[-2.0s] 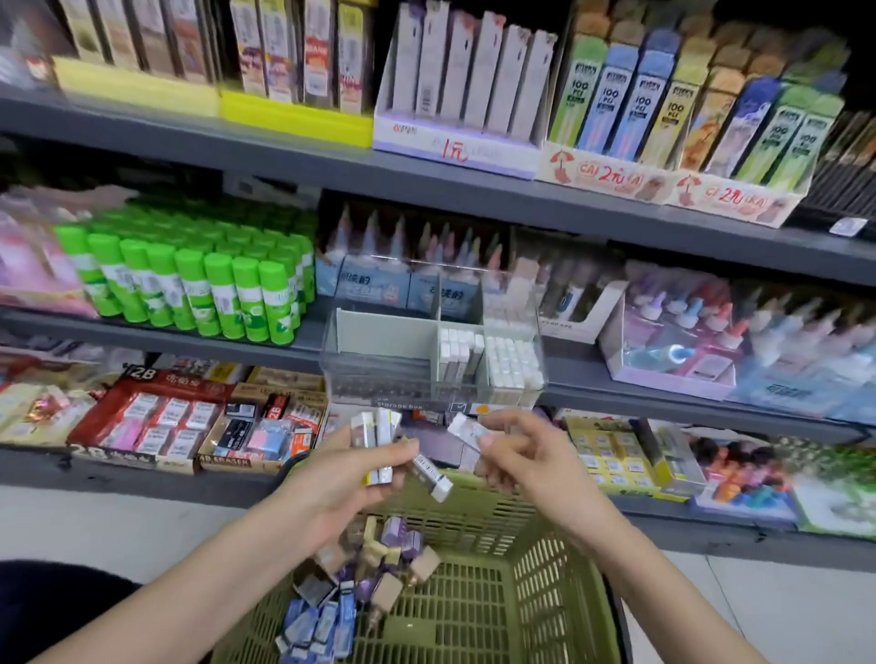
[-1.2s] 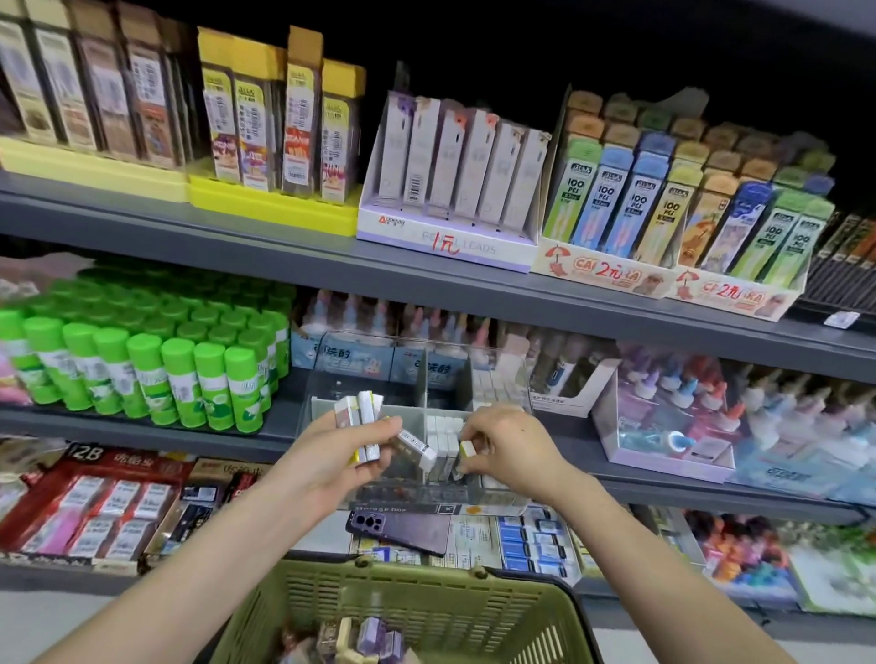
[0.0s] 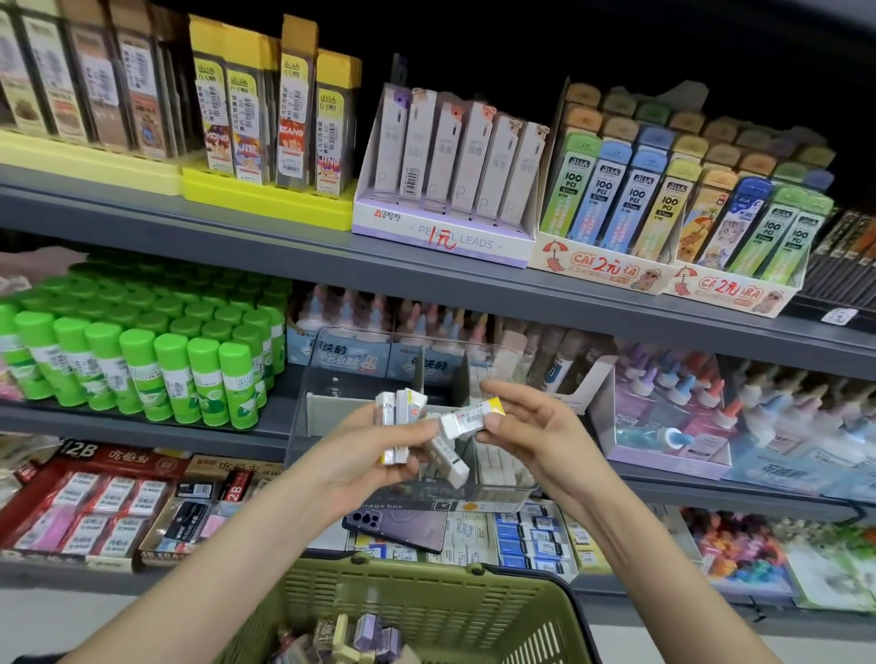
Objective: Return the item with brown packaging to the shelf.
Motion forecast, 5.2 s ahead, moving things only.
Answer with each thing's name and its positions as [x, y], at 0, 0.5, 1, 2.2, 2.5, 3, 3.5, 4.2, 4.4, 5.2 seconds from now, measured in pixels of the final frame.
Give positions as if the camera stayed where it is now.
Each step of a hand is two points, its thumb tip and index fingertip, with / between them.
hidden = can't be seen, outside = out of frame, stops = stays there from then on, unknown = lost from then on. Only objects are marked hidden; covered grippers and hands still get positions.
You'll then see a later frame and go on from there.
bunch of white erasers with yellow ends: [397, 423] [403, 423] [369, 400] [371, 407] [393, 414] [392, 409] [393, 409] [393, 418] [395, 425] [359, 413]
white eraser with yellow end: [446, 460] [445, 463] [415, 433] [422, 430] [443, 434] [488, 452] [470, 428] [478, 442] hidden hidden
white eraser with yellow end: hidden hidden hidden hidden hidden hidden hidden [409, 410] [423, 414] [443, 448]
left hand: [440, 431]/[432, 416] [443, 427]/[436, 413] [411, 400]/[400, 390] [412, 406]/[404, 402] [433, 411]/[427, 409] [434, 410]/[422, 402] [437, 411]/[422, 401] [428, 432]/[424, 415] [435, 438]/[439, 425] [401, 432]/[392, 411]
right hand: [481, 424]/[476, 389] [465, 438]/[456, 400] [468, 424]/[465, 402] [455, 448]/[458, 415] [452, 453]/[454, 431] [495, 433]/[497, 435] [466, 422]/[461, 408] [459, 453]/[464, 428] [452, 425]/[452, 398] [428, 463]/[432, 432]

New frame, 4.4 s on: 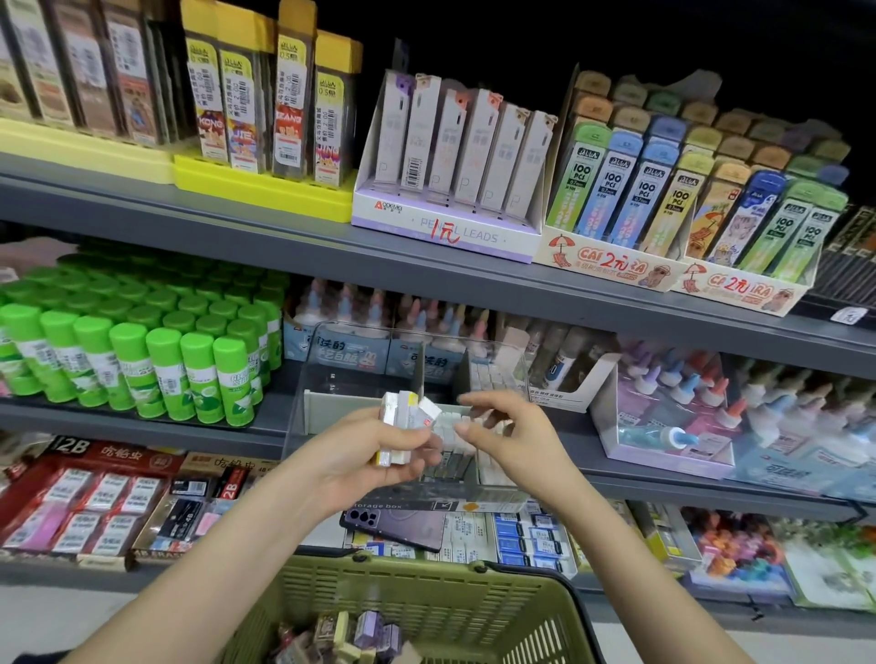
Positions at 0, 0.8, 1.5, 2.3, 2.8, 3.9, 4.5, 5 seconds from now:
bunch of white erasers with yellow ends: [396, 424] [358, 411] [366, 426] [375, 432] [387, 444] [431, 450] [461, 455] hidden
white eraser with yellow end: [424, 413] [444, 447] hidden hidden hidden hidden hidden hidden
white eraser with yellow end: hidden [387, 418] [404, 435] [483, 445] [445, 457] hidden hidden hidden
left hand: [437, 438]/[441, 425] [401, 432]/[393, 409] [409, 458]/[409, 431] [418, 429]/[416, 434] [402, 436]/[399, 428] [427, 464]/[438, 438] [429, 454]/[451, 440] [419, 453]/[448, 439]
right hand: [454, 424]/[454, 397] [429, 463]/[433, 431] [436, 441]/[432, 432] [471, 450]/[475, 435] [434, 465]/[426, 435] [442, 459]/[439, 402] [453, 462]/[451, 427] [449, 466]/[449, 448]

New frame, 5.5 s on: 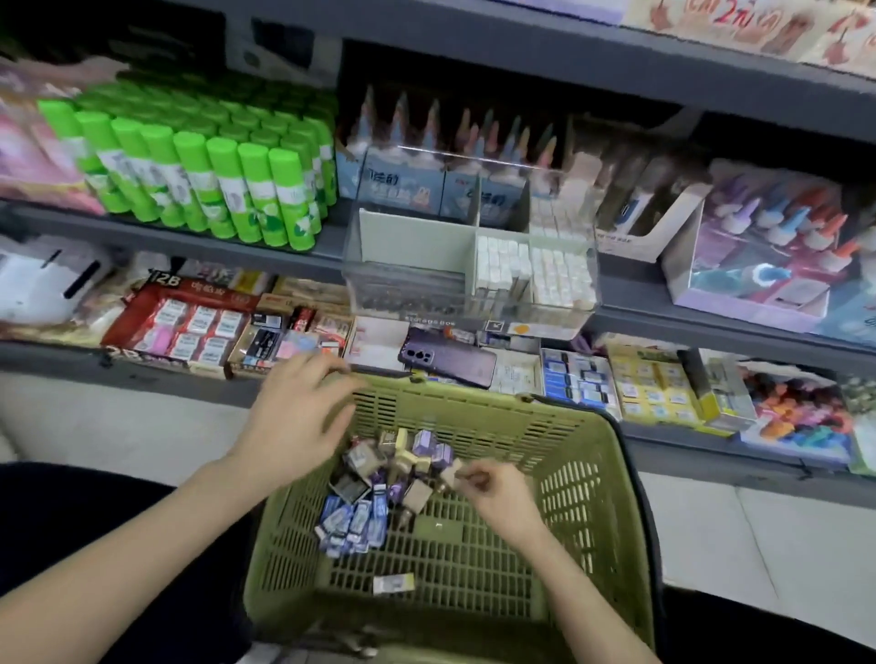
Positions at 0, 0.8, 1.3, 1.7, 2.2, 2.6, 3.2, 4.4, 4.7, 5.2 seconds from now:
white eraser with yellow end: [394, 583] [379, 589] [384, 545] [429, 447] [578, 272] [525, 259] hidden hidden hidden hidden
bunch of blue erasers: [353, 523] [353, 523] [353, 523] [353, 523] [353, 523] [353, 523] [353, 523] [351, 519] [349, 520] [389, 512]
left hand: [351, 406]/[359, 392] [312, 505]/[315, 466] [308, 508]/[314, 470] [429, 464]/[432, 446] [468, 290]/[483, 260] [474, 310]/[486, 284] [439, 315]/[451, 274] [296, 486]/[297, 435] stops
right hand: [453, 483]/[450, 478] [397, 588]/[392, 572] [393, 563]/[383, 517] [421, 468]/[430, 424] [564, 290]/[573, 255] [501, 287]/[511, 257] [522, 268]/[526, 262] [341, 525]/[368, 492] [321, 529]/[359, 493] [373, 535]/[380, 497]

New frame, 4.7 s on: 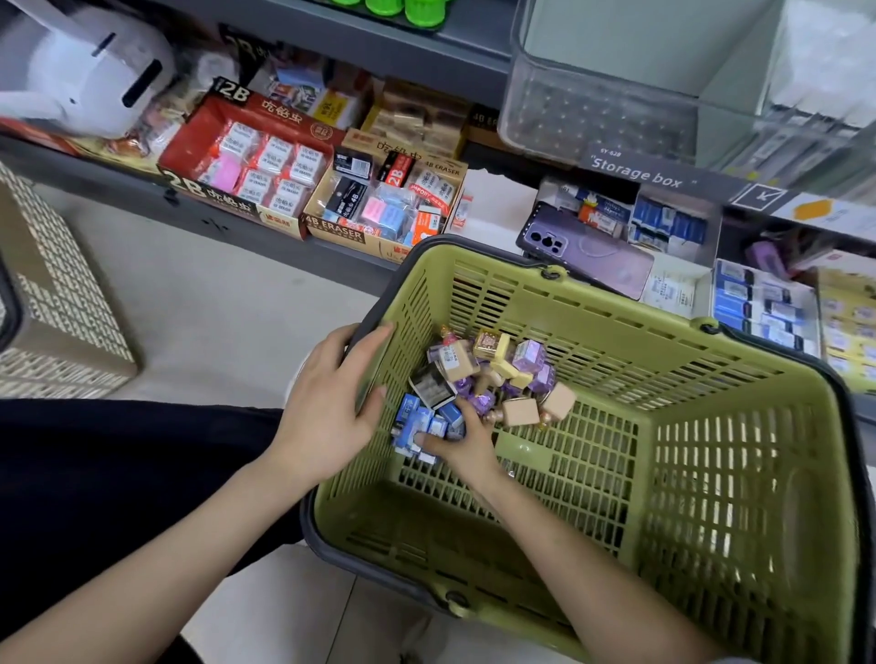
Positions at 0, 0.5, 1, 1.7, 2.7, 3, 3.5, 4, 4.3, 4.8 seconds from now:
bunch of blue erasers: [433, 427] [487, 434] [579, 369] outside outside outside outside outside outside outside
left hand: [382, 385]/[386, 323] [377, 384]/[383, 328] [568, 360]/[584, 345] [847, 78]/[858, 57] outside outside outside outside outside outside
right hand: [400, 431]/[441, 395] [461, 451]/[473, 410] [566, 352]/[575, 303] outside outside outside outside outside/[861, 6] outside [773, 88]/[826, 34]

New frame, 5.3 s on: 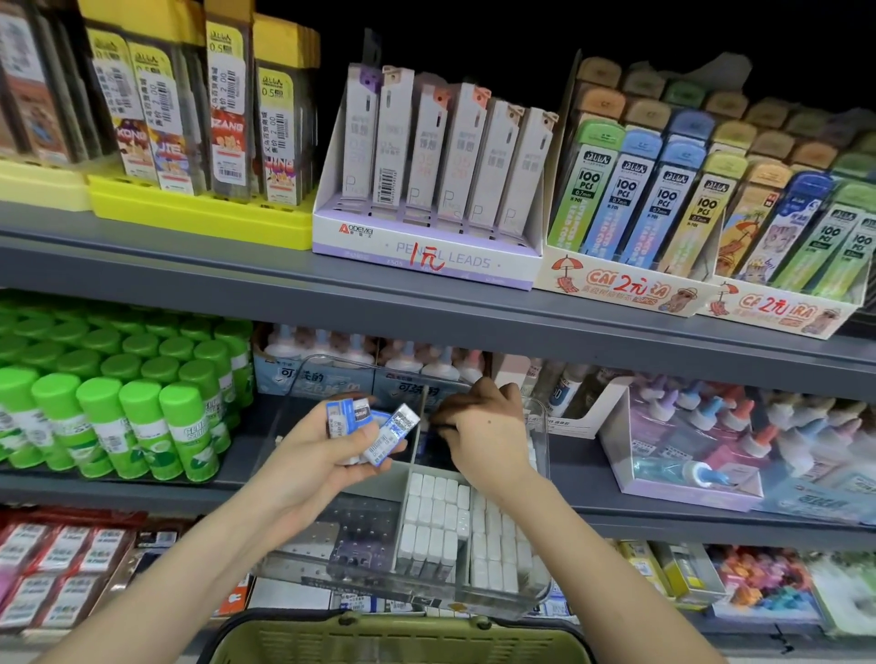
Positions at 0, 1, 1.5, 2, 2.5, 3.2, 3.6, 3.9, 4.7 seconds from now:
bunch of blue erasers: [356, 424] [354, 424] [354, 425] [354, 425] [373, 437] [389, 445] [366, 438] stops
blue eraser: [390, 434] [450, 442] [445, 436] [434, 436] hidden hidden hidden hidden hidden
blue eraser: hidden [384, 424] [384, 424] [384, 425] [411, 445] [468, 452] [443, 439] [446, 443] [434, 440]
left hand: [376, 429]/[379, 404] [377, 422]/[379, 405] [377, 424]/[379, 406] [378, 426]/[381, 406] [403, 447]/[406, 425] [412, 457]/[417, 438] [395, 445]/[397, 428] stops
right hand: [449, 455]/[437, 444] [452, 431]/[459, 417] [457, 485]/[467, 462] [435, 462]/[440, 437] [402, 449]/[409, 409] [457, 455]/[456, 423] [435, 417]/[445, 423] [438, 434]/[446, 417] [446, 468]/[451, 446]

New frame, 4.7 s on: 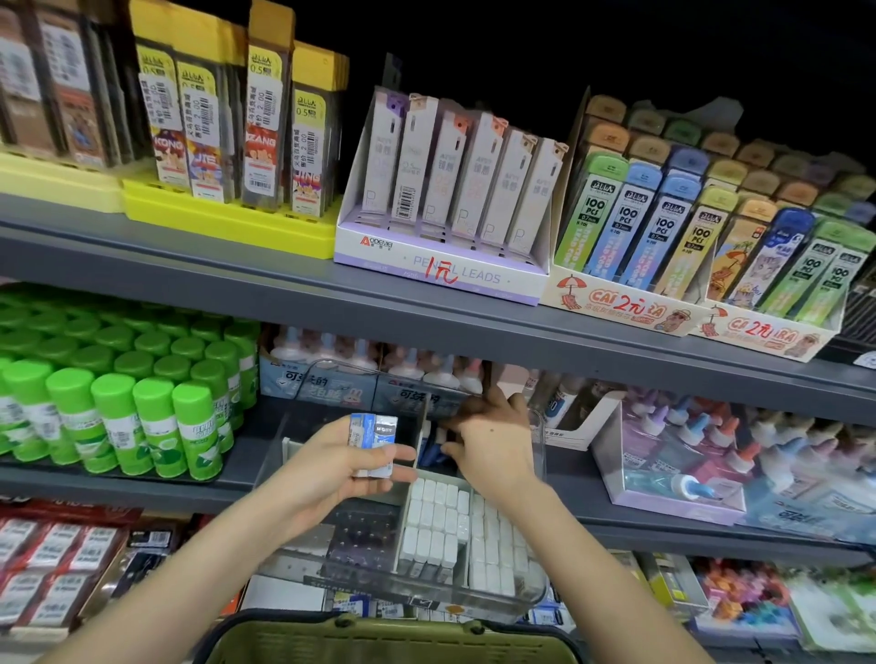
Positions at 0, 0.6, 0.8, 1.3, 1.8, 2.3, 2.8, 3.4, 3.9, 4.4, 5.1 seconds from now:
bunch of blue erasers: [372, 442] [377, 441] [384, 434] [397, 421] [443, 403] [442, 403] [428, 400] [427, 405] [426, 401] [468, 418] [517, 429]
blue eraser: [435, 446] [461, 450] [461, 450] hidden hidden hidden hidden hidden hidden hidden hidden
blue eraser: hidden [389, 439] [399, 433] [434, 431] [506, 412] [516, 429] [494, 427] [467, 435] [457, 457] hidden hidden
left hand: [399, 450]/[401, 429] [405, 448]/[405, 433] [411, 444]/[411, 434] [437, 437]/[444, 435] [469, 425]/[454, 416] [474, 426]/[446, 409] [457, 430]/[427, 399] [460, 434]/[425, 402] [450, 430]/[431, 408] [481, 435]/[481, 420] [474, 410]/[478, 406]
right hand: [445, 475]/[451, 453] [500, 448]/[523, 416] [507, 447]/[533, 435] [442, 433]/[432, 410] [519, 414]/[528, 407] [521, 426]/[532, 427] [497, 418]/[522, 437] [446, 462]/[471, 431] [453, 430]/[466, 402] [468, 407]/[470, 386] [505, 431]/[506, 414]

